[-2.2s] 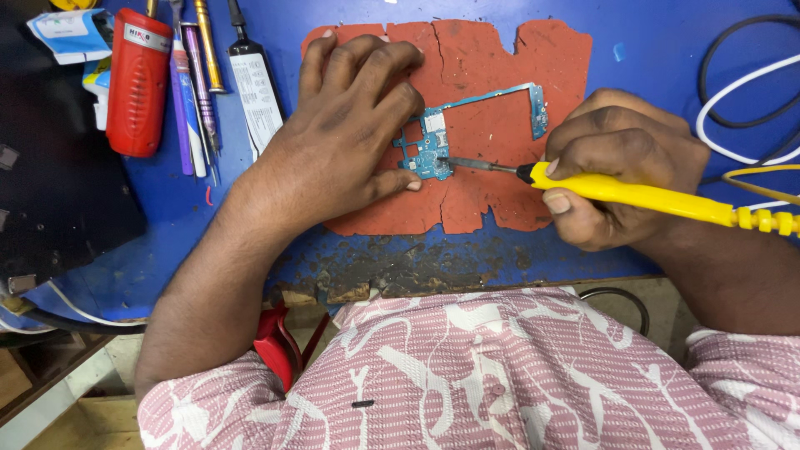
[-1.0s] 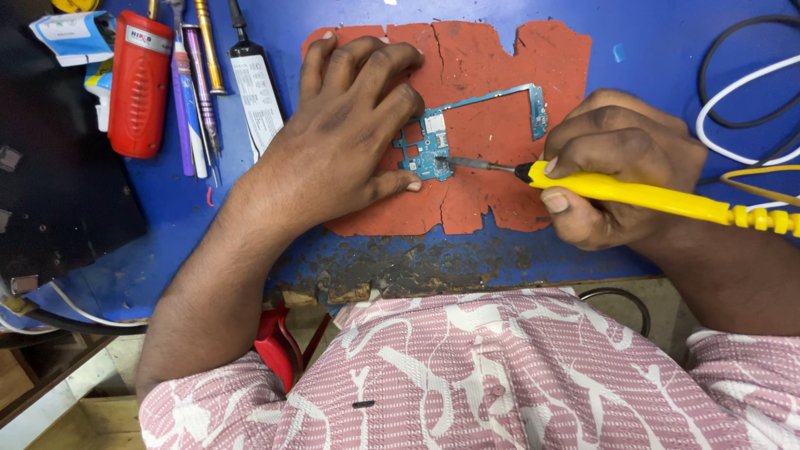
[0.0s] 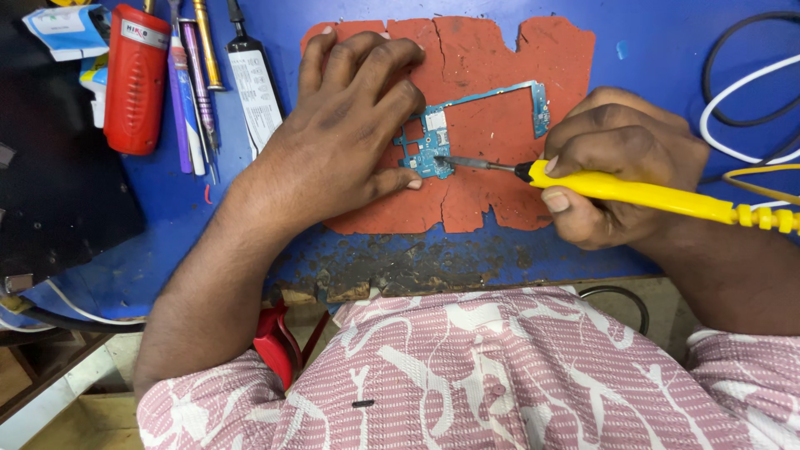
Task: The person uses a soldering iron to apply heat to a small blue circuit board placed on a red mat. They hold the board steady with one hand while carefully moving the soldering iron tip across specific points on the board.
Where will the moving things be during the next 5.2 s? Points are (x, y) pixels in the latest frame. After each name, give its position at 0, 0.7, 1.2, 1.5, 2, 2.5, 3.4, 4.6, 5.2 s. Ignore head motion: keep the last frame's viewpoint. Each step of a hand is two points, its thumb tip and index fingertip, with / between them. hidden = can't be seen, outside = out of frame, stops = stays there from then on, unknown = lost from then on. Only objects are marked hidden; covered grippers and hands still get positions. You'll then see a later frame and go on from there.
yellow soldering iron: (611, 188) (614, 191) (614, 193) (618, 193) (621, 194) (621, 195) (620, 201) stops
right hand: (541, 179)/(564, 157) (540, 183)/(564, 158) (540, 184)/(563, 162) (543, 183)/(569, 163) (544, 184)/(571, 161) (546, 184)/(573, 164) (548, 188)/(571, 168) (547, 194)/(564, 174) (545, 192)/(563, 174)

